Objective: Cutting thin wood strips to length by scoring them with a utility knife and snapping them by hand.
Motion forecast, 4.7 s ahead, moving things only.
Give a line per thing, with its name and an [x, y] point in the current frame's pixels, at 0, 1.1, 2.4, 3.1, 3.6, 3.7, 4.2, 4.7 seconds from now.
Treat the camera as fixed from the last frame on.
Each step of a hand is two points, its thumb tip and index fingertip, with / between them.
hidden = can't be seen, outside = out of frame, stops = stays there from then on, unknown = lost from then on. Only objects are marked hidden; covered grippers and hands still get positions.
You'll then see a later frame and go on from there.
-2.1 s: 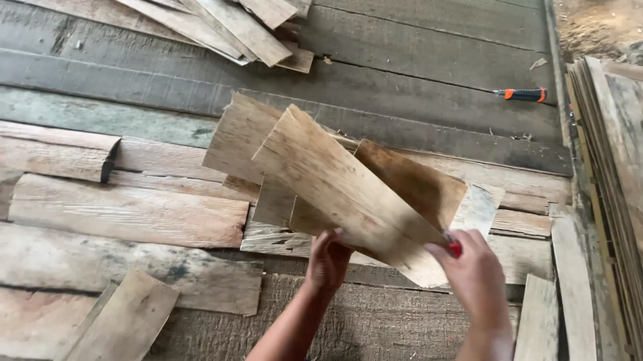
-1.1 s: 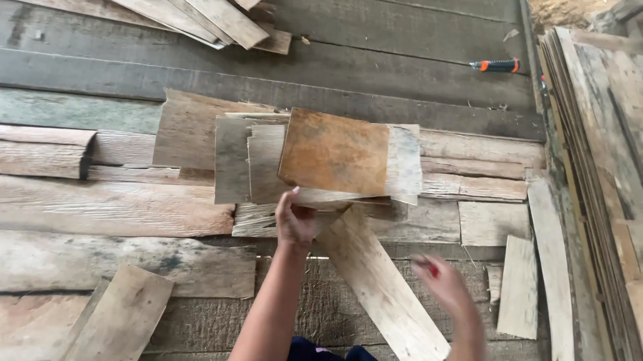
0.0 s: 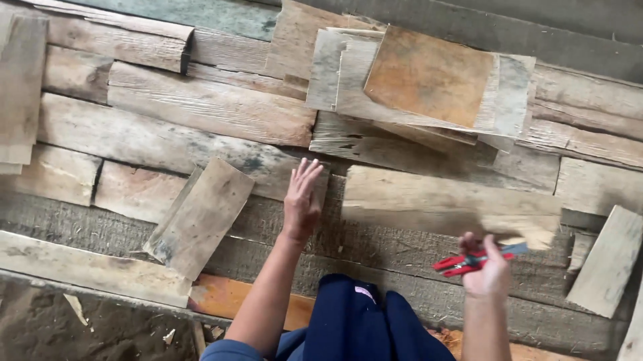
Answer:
red utility knife: [476, 261] [468, 254] [477, 259] [535, 234] [589, 263] [629, 288] outside [630, 274]
long pale tan wood strip: [449, 206] [439, 195] [425, 181] [428, 190] [462, 213] stops
short whitish wood strip: [607, 261] [607, 261] [607, 261] [607, 261] [607, 261] [607, 261] outside [561, 297]
small squarish wood piece: [580, 252] [580, 252] [580, 252] [580, 252] [580, 252] [580, 252] [580, 252] outside
left hand: [313, 186]/[323, 168] [355, 200]/[353, 178] [353, 198]/[353, 180] [353, 199]/[355, 182] [367, 207]/[373, 193] [388, 214]/[396, 202] [544, 294]/[564, 273] [515, 298]/[505, 265]
right hand: [490, 238]/[487, 236] [480, 230]/[480, 228] [482, 226]/[475, 240] [504, 227]/[530, 234] [567, 251]/[593, 254] [601, 276]/[633, 284] [634, 321]/[634, 317] [621, 284]/[634, 249]

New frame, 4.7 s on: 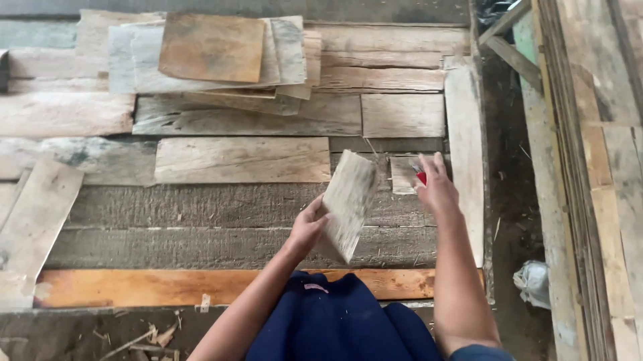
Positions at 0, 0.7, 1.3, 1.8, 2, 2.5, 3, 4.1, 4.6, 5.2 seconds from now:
red utility knife: [421, 176] [431, 211] [288, 179] [151, 223] [153, 224] [189, 221] [389, 206] [339, 182] [163, 210] [157, 219]
short whitish wood strip: [347, 205] [341, 227] [303, 215] stops
small squarish wood piece: [410, 174] [351, 263] stops
brown wood strip with knots: hidden hidden hidden [93, 218] [95, 215] [143, 181] [383, 157] [294, 181] [110, 203] [105, 202]
short grayish wood strip: outside outside outside outside outside outside outside outside [50, 216] [35, 206]
left hand: [329, 219]/[324, 196] [321, 214]/[329, 194] [207, 212]/[211, 200] [87, 237]/[66, 230] [85, 232]/[75, 231] [102, 205]/[104, 190] [290, 172]/[297, 152] [198, 184]/[194, 164] [50, 236]/[8, 226] [56, 231]/[55, 223]
right hand: [416, 186]/[419, 156] [420, 217]/[425, 209] [278, 186]/[273, 176] [123, 221]/[140, 207] [130, 216]/[141, 211] [176, 197]/[187, 195] [393, 179]/[399, 186] [322, 174]/[321, 161] [137, 199]/[146, 186] [129, 205]/[143, 196]

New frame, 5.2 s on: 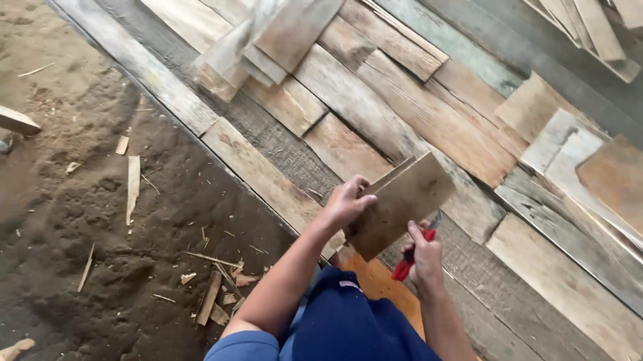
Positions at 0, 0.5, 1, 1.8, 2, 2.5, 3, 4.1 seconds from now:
red utility knife: [415, 249] [423, 219] [388, 135] [382, 134] [439, 183] [512, 304] [478, 292] [497, 333]
brown wood strip with knots: [402, 207] [413, 179] [374, 97] [365, 100] [419, 145] [477, 272] [491, 293] [491, 293]
short grayish wood strip: [387, 178] [394, 148] [348, 74] hidden hidden hidden hidden hidden
bundle of weathered wood strips: [266, 42] [266, 42] [316, 12] outside [438, 51] [475, 204] [467, 232] [494, 226]
left hand: [377, 201]/[370, 189] [370, 177]/[375, 171] [312, 55]/[291, 52] [339, 76]/[336, 74] [384, 126]/[388, 116] [440, 207]/[435, 205] [434, 219]/[437, 217] [473, 174]/[479, 170]
right hand: [412, 223]/[418, 225] [416, 200]/[421, 200] [382, 102]/[390, 113] [363, 111]/[384, 116] [412, 155]/[435, 163] [494, 277]/[503, 282] [457, 273]/[472, 275] [488, 300]/[489, 299]

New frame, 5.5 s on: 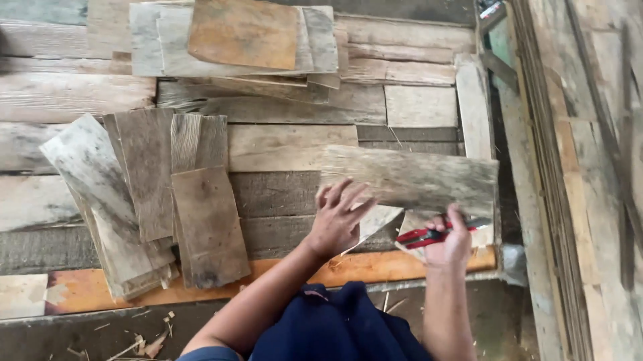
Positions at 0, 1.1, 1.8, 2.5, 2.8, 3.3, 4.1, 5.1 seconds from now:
red utility knife: [438, 234] [449, 179] [447, 184] [485, 155] [480, 159] [454, 132] [451, 139] [447, 128]
long dark-stained wood strip: [409, 183] [416, 145] [408, 145] [408, 141] [405, 147] [396, 147] stops
left hand: [352, 217]/[377, 201] [358, 162]/[354, 139] [357, 159]/[355, 139] [438, 142]/[434, 113] [445, 148]/[436, 121] [437, 147]/[437, 125] [438, 152]/[435, 125] [438, 156]/[434, 124]
right hand: [452, 206]/[456, 214] [456, 155]/[456, 158] [454, 158]/[454, 163] [478, 142]/[484, 139] [474, 147]/[480, 147] [452, 132]/[455, 136] [454, 141]/[455, 146] [445, 128]/[450, 133]

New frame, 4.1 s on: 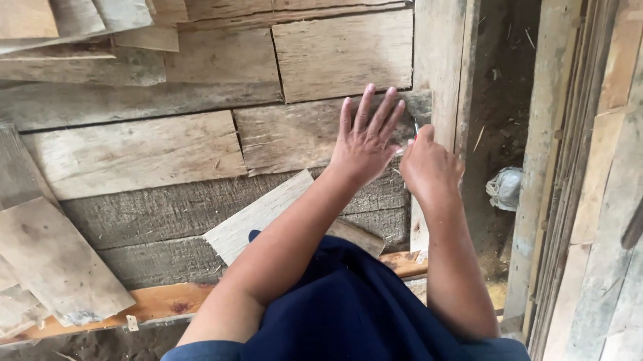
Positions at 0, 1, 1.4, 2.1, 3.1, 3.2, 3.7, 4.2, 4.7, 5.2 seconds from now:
red utility knife: [416, 135] [416, 113] [415, 116] [414, 161] [413, 125] [413, 128] [407, 134] [411, 172] [424, 122] [394, 116]
long dark-stained wood strip: [332, 133] [329, 130] [330, 130] [334, 130] [329, 126] [331, 126] [328, 127] [326, 119] [324, 130] [325, 128]
left hand: [396, 146]/[400, 103] [395, 152]/[399, 102] [394, 146]/[397, 99] [393, 151]/[396, 100] [392, 145]/[397, 95] [393, 147]/[399, 95] [389, 145]/[392, 97] [386, 143]/[392, 92] [385, 146]/[389, 100] [385, 142]/[393, 99]
right hand: [417, 141]/[420, 144] [410, 117]/[419, 121] [411, 124]/[421, 128] [402, 161]/[411, 166] [411, 135]/[417, 137] [413, 135]/[415, 140] [403, 144]/[409, 149] [402, 175]/[411, 173] [415, 125]/[430, 116] [387, 123]/[400, 116]

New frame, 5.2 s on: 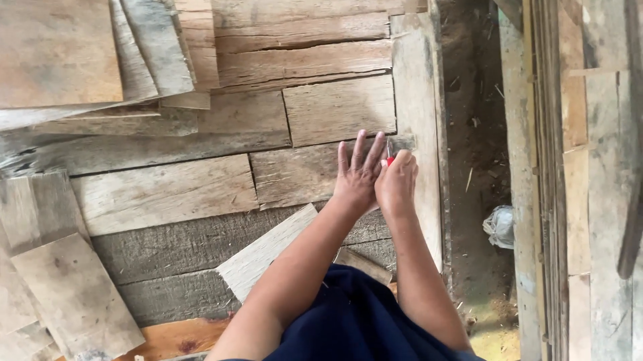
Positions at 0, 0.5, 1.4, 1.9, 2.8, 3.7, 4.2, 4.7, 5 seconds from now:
red utility knife: [390, 159] [414, 170] [417, 146] [406, 156] [413, 137] [407, 158] [404, 150] [413, 176] [407, 137]
right hand: [384, 166]/[395, 159] [401, 155]/[423, 147] [402, 148]/[416, 142] [393, 145]/[398, 139] [414, 146]/[412, 134] [401, 161]/[412, 163] [402, 157]/[410, 158] [406, 160]/[417, 161] [395, 141]/[410, 128]

